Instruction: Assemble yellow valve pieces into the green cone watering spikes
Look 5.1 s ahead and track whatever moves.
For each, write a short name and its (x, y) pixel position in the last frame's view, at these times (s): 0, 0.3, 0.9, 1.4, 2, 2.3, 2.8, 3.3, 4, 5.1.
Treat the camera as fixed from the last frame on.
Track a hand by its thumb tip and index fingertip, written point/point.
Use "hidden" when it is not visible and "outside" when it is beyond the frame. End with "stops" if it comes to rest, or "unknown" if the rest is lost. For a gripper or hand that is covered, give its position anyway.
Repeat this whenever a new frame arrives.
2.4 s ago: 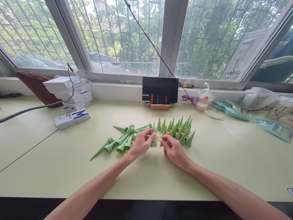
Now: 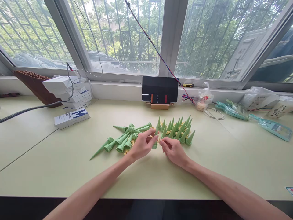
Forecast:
right hand: (160, 141)/(163, 149) (161, 141)/(159, 143) (160, 141)/(161, 145) (160, 142)/(160, 141) (161, 141)/(163, 147) (162, 140)/(164, 149) (160, 142)/(161, 142) (161, 141)/(164, 147) (160, 142)/(161, 143) (162, 140)/(165, 150)

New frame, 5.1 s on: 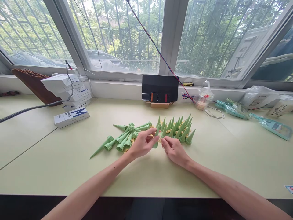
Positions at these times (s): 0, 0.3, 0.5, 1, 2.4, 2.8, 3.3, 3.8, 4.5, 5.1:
left hand: (160, 137)/(160, 135) (162, 140)/(161, 137) (162, 140)/(160, 139) (160, 140)/(158, 138) (158, 143)/(158, 145) (158, 144)/(163, 144) (159, 144)/(163, 144) (160, 143)/(161, 145) (159, 141)/(163, 142) (160, 142)/(163, 142)
right hand: (162, 139)/(165, 149) (163, 138)/(165, 147) (162, 138)/(164, 147) (161, 140)/(161, 142) (161, 140)/(165, 147) stops

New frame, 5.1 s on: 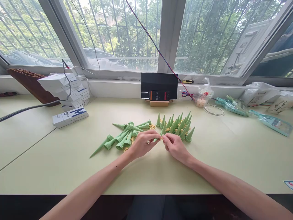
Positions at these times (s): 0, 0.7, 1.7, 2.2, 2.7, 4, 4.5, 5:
green cone watering spike: (153, 140) (155, 141) (155, 141) (155, 140) (154, 141) (155, 133) (155, 132) (156, 131)
small yellow valve piece: (162, 137) (161, 138) (161, 139) (161, 138) (161, 138) (158, 131) (158, 130) hidden
left hand: (159, 140)/(163, 140) (159, 140)/(163, 141) (160, 140)/(163, 141) (160, 140)/(163, 141) (159, 140)/(163, 141) (158, 133)/(157, 133) (158, 133)/(154, 137) (156, 134)/(157, 130)
right hand: (163, 136)/(166, 145) (162, 136)/(168, 146) (162, 136)/(168, 146) (162, 136)/(168, 146) (162, 136)/(168, 146) (160, 144)/(165, 152) stops

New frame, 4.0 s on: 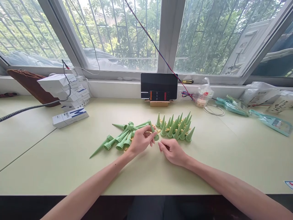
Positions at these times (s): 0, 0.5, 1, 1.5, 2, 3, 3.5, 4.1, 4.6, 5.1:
green cone watering spike: (136, 128) (136, 128) (136, 128) (136, 128) (136, 128) (143, 129) (144, 130) (145, 132) (149, 131) (153, 136)
left hand: (158, 133)/(157, 134) (158, 133)/(154, 137) (156, 134)/(157, 130) (156, 135)/(158, 128) (145, 129)/(147, 128) (143, 131)/(147, 129) (143, 131)/(146, 130) (141, 133)/(147, 130) (147, 129)/(155, 130) (153, 134)/(161, 135)
right hand: (160, 144)/(165, 152) (159, 144)/(166, 153) (159, 145)/(165, 154) (158, 145)/(165, 153) (158, 145)/(165, 154) (158, 145)/(165, 154) (158, 146)/(165, 154) (158, 145)/(165, 154) (161, 138)/(160, 144) (159, 141)/(161, 149)

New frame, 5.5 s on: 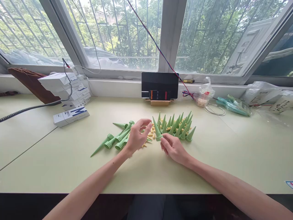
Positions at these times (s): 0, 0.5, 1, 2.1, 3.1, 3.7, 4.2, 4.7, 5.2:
green cone watering spike: (157, 130) (153, 130) (146, 125) (146, 128) (151, 129) (151, 130) (151, 132) stops
small yellow valve piece: (154, 137) hidden hidden (156, 141) (157, 140) (157, 139) (161, 135) stops
left hand: (152, 125)/(152, 123) (155, 127)/(154, 131) (150, 121)/(145, 128) (152, 124)/(147, 129) (154, 125)/(153, 130) (155, 126)/(152, 131) (156, 128)/(153, 133) (159, 129)/(153, 136) (159, 130)/(153, 135)
right hand: (161, 139)/(162, 145) (160, 139)/(158, 143) (157, 147)/(150, 139) (159, 143)/(155, 144) (160, 145)/(159, 147) (159, 142)/(155, 144) (165, 135)/(161, 135) stops

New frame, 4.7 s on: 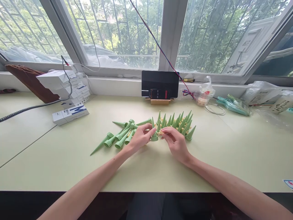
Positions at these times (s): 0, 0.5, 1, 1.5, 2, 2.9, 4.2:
right hand: (164, 134)/(161, 134) (163, 135)/(160, 135) (163, 135)/(160, 135) (163, 135)/(161, 137) (162, 136)/(162, 141) (161, 135)/(160, 135) (163, 136)/(161, 135)

